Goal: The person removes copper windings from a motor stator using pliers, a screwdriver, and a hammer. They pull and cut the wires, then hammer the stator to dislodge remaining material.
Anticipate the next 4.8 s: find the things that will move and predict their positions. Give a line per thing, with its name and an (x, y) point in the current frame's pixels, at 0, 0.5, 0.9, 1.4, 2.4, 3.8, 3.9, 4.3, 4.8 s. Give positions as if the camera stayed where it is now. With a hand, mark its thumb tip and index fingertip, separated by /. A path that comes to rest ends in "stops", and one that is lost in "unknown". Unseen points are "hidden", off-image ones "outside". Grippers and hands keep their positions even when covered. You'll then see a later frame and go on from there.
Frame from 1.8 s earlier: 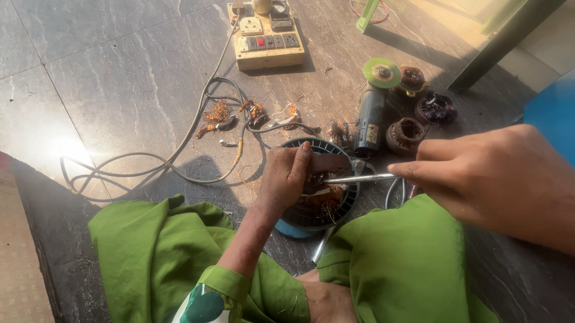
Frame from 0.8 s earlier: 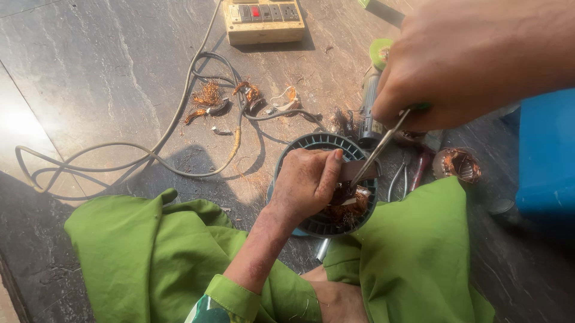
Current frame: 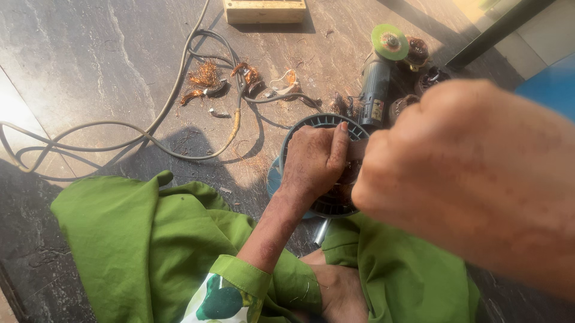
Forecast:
brown motor stator with loose copper windings: (349, 166) (373, 171) (357, 168) (352, 183) (340, 191) (326, 189) (323, 186) (310, 172) (305, 155)
green-handled screwdriver: (420, 166) (441, 182) (425, 143) (431, 152) (409, 176) (335, 278) (325, 275) (307, 240) (391, 196)
left hand: (347, 126)/(339, 153) (368, 138)/(360, 161) (358, 135)/(348, 159) (348, 154)/(337, 176) (328, 167)/(317, 197) (307, 150)/(316, 175) (305, 149)/(314, 172) (299, 134)/(303, 153) (299, 122)/(300, 136)
right hand: (426, 173)/(445, 184) (445, 192)/(447, 173) (446, 154)/(446, 140) (452, 172)/(432, 156) (419, 193)/(410, 173) (337, 282)/(332, 286) (330, 278)/(323, 290) (310, 241)/(302, 260) (401, 211)/(393, 192)

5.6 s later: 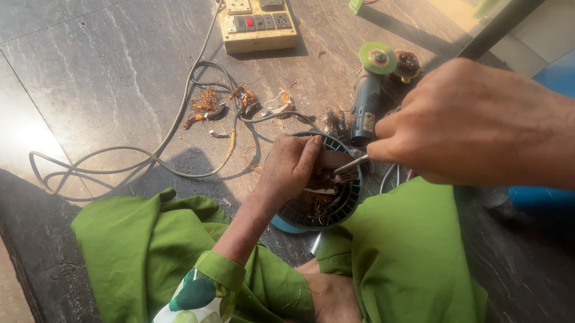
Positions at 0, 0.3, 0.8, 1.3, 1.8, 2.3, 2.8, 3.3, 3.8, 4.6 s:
brown motor stator with loose copper windings: (324, 172) (335, 182) (338, 203) (330, 185) (340, 174) (348, 182) (351, 187) (346, 205) (335, 204) (328, 206)
green-handled screwdriver: (373, 156) (394, 142) (405, 193) (428, 190) (397, 165) (390, 179) (421, 165) (419, 187) (408, 199) (380, 280)
left hand: (319, 138)/(314, 161) (332, 150)/(324, 169) (332, 172)/(325, 189) (321, 152)/(314, 177) (335, 140)/(328, 162) (345, 150)/(344, 172) (348, 158)/(343, 176) (338, 180)/(336, 196) (323, 176)/(324, 194) (310, 177)/(319, 191)
right hand: (404, 154)/(405, 154) (415, 140)/(409, 141) (408, 194)/(406, 190) (480, 198)/(436, 180) (431, 168)/(436, 157) (421, 177)/(396, 169) (441, 167)/(428, 160) (431, 200)/(415, 186) (417, 213)/(409, 197) (372, 288)/(376, 283)

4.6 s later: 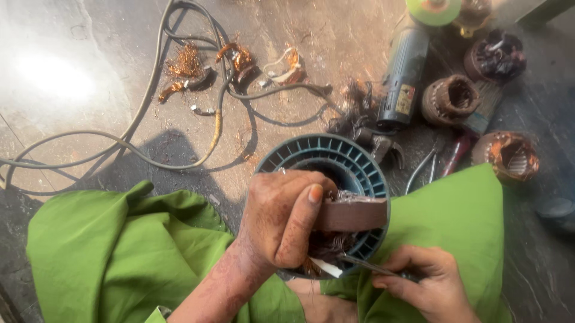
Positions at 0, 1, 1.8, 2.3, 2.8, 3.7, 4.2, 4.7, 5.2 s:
brown motor stator with loose copper windings: (336, 225) (324, 149) (329, 143) (327, 146) (344, 182) (360, 182) (387, 199) (403, 202) (381, 177)
green-handled screwdriver: (388, 273) (388, 219) (440, 145) (439, 139) (418, 138) (465, 207) (474, 141) (546, 233) (505, 184)
left hand: (316, 189)/(327, 198) (307, 111)/(315, 124) (312, 97)/(318, 134) (326, 106)/(326, 128) (343, 138)/(334, 162) (357, 132)/(344, 152) (394, 152)/(377, 175) (407, 148)/(389, 167) (384, 130)/(367, 147)
right hand: (379, 281)/(383, 275) (385, 250)/(384, 225) (496, 162)/(449, 129) (487, 161)/(460, 135) (448, 138)/(482, 124) (455, 228)/(466, 222) (510, 153)/(547, 99) (539, 251)/(553, 223) (495, 213)/(493, 187)

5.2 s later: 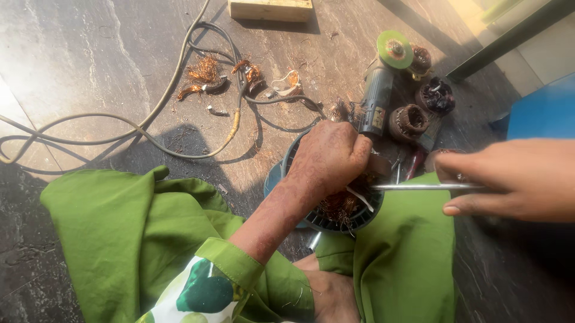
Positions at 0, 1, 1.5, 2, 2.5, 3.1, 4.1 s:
brown motor stator with loose copper windings: (361, 177) (374, 194) (365, 188) (347, 173) (333, 163) (335, 186) (320, 180)
green-handled screwdriver: (449, 187) (428, 216) (400, 229) (365, 220) (374, 173) (409, 188) (381, 156)
left hand: (365, 138)/(349, 153) (376, 152)/(363, 169) (366, 145)/(352, 161) (344, 132)/(334, 151) (327, 134)/(323, 152) (334, 148)/(324, 168) (323, 145)/(314, 159)
right hand: (444, 208)/(440, 191) (411, 224)/(420, 221) (397, 222)/(401, 248) (369, 211)/(366, 228) (400, 190)/(397, 179) (409, 197)/(429, 194) (425, 148)/(442, 132)

